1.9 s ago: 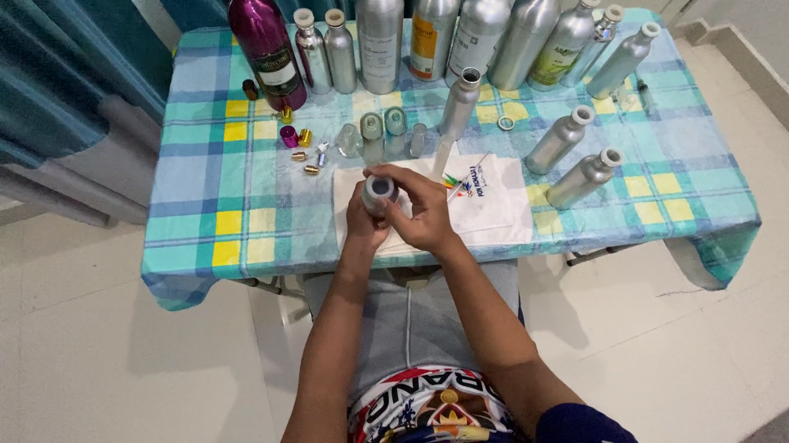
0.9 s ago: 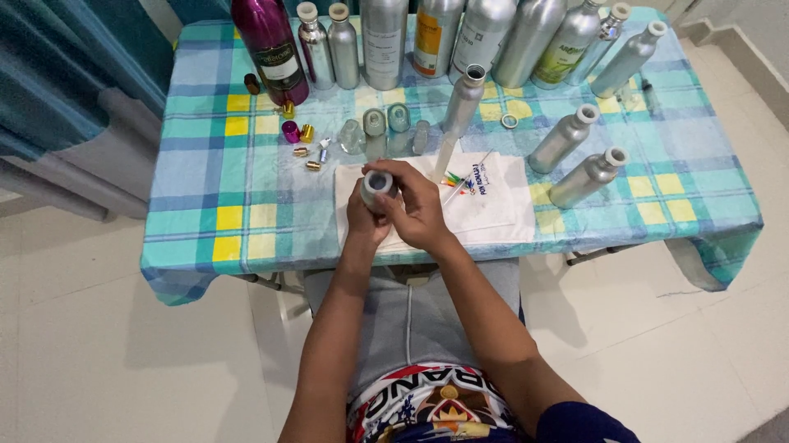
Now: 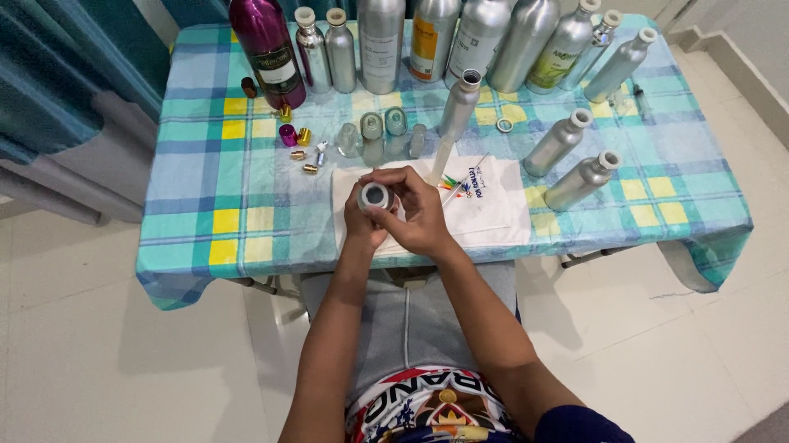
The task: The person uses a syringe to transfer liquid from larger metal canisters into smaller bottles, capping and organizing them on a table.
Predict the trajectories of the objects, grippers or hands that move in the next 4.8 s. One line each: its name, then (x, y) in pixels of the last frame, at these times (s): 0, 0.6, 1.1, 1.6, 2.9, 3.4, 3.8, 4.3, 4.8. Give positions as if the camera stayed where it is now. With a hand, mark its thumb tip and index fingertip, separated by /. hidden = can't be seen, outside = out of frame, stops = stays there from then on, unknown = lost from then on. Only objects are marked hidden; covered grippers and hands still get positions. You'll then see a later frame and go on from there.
small aluminium bottle with white stopper: (374, 201) (375, 202) (367, 197) (540, 95) (519, 109) stops
small open aluminium bottle: (459, 106) (459, 106) (459, 106) (459, 106) (458, 110) (425, 90) (364, 183) (369, 193) (372, 194)
left hand: (365, 175)/(380, 187) (366, 177)/(377, 188) (342, 174)/(374, 169) (355, 173)/(383, 175) (370, 172)/(388, 176) (370, 173)/(389, 175) (349, 174)/(371, 170) (353, 169)/(371, 172) (357, 169)/(376, 174)
right hand: (367, 211)/(374, 178) (374, 207)/(367, 182) (372, 208)/(355, 174) (535, 66)/(564, 42) (453, 91)/(462, 69) (426, 73)/(435, 41) (365, 192)/(358, 166) (435, 215)/(425, 199) (451, 212)/(446, 208)

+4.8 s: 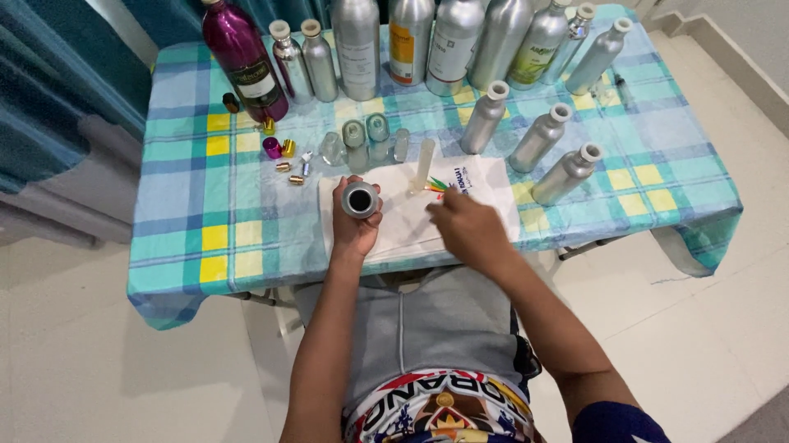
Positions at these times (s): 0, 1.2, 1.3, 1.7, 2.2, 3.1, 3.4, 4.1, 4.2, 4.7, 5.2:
small open aluminium bottle: (359, 202) (378, 191) (380, 190) (382, 187) (380, 188) (378, 187) (378, 188) (371, 193) stops
clear syringe with long needle: (438, 201) (386, 170) (390, 171) (398, 166) (401, 165) (400, 159) (403, 158) (407, 154) (422, 136) (482, 50) (455, 41)
right hand: (436, 216)/(430, 211) (413, 166)/(406, 158) (410, 168)/(405, 161) (416, 164)/(427, 157) (413, 161)/(433, 149) (408, 162)/(443, 117) (405, 162)/(448, 115) (418, 159)/(420, 146) (425, 146)/(427, 131) outside/(492, 43) outside/(449, 51)

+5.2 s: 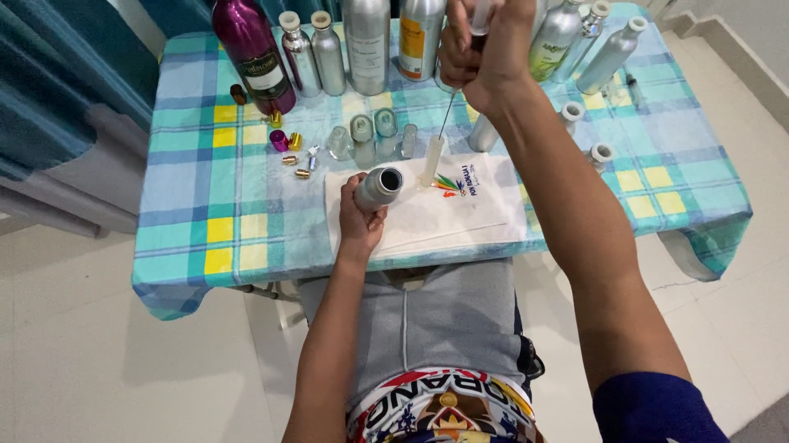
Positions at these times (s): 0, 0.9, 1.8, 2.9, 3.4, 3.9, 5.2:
clear syringe with long needle: (476, 34) (468, 37) (470, 41) (475, 46) (480, 42) (483, 41) (449, 208)
right hand: outside/(466, 45) outside/(461, 58) outside/(461, 64) outside/(484, 47) outside/(491, 43) outside/(500, 37) (437, 209)/(433, 193)

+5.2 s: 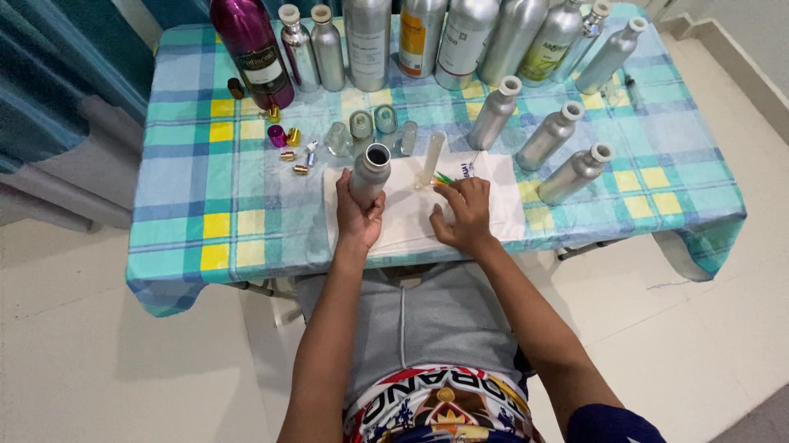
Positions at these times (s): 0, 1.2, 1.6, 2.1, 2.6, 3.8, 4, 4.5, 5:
small open aluminium bottle: (369, 174) (455, 65) (448, 115) stops
small clear glass perfume bottle: (338, 139) (338, 139) (338, 139) (338, 139) (338, 139) (332, 125) (372, 174) (397, 177) (403, 181)
left hand: (349, 169)/(364, 178) (354, 173)/(369, 167) (356, 173)/(369, 168) (358, 173)/(370, 169) (346, 163)/(344, 156) (337, 127)/(322, 106) (386, 169)/(364, 151) (413, 186)/(403, 157) (417, 188)/(408, 163)
right hand: (437, 206)/(434, 190) (459, 45)/(458, 25) (460, 93)/(452, 81) (460, 98)/(463, 67) (429, 171)/(467, 127) (425, 155)/(439, 139) (420, 158)/(435, 140) (415, 165)/(427, 145) (422, 167)/(427, 150)

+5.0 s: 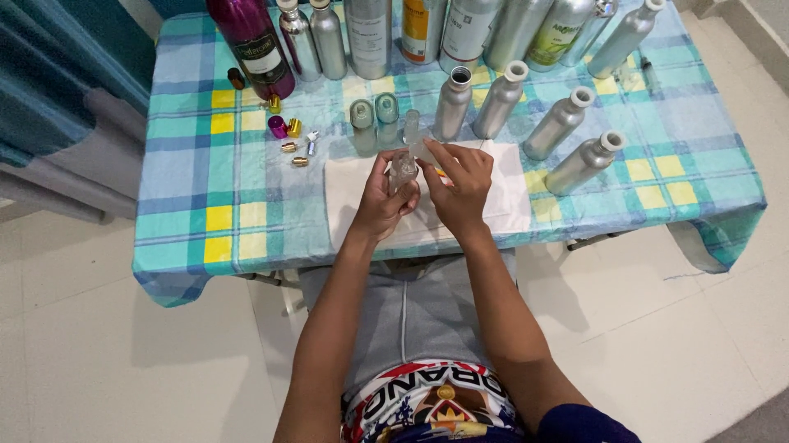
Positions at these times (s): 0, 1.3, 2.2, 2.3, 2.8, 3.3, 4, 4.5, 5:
translucent measuring cylinder: (430, 159) (448, 154) (455, 152) stops
small clear glass perfume bottle: (402, 174) (412, 180) (419, 182) stops
left hand: (417, 181)/(407, 155) (426, 189)/(418, 166) (399, 180)/(422, 169) stops
right hand: (422, 160)/(426, 142) (447, 150)/(436, 144) (453, 149)/(442, 142) stops

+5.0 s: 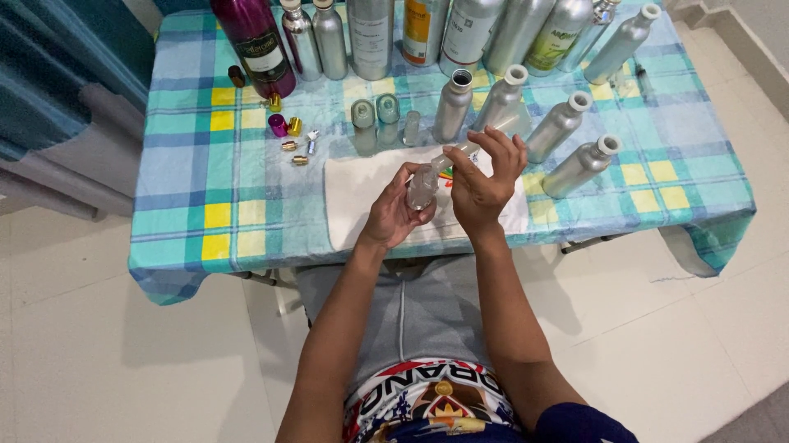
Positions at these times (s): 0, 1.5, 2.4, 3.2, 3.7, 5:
translucent measuring cylinder: (460, 151) (434, 160) (426, 150) stops
small clear glass perfume bottle: (422, 187) (408, 193) (338, 140) stops
small aluminium bottle with white stopper: (579, 167) (579, 167) (579, 167) (579, 167) (579, 167) (360, 189)
left hand: (402, 179)/(427, 173) (421, 203)/(420, 170) (347, 152)/(339, 124) (339, 178)/(332, 157) (355, 191)/(356, 186) (344, 173)/(358, 171)
right hand: (457, 149)/(444, 148) (425, 161)/(435, 147) (418, 166)/(435, 135) (422, 185)/(451, 121) (592, 137)/(631, 120) (343, 174)/(376, 159)

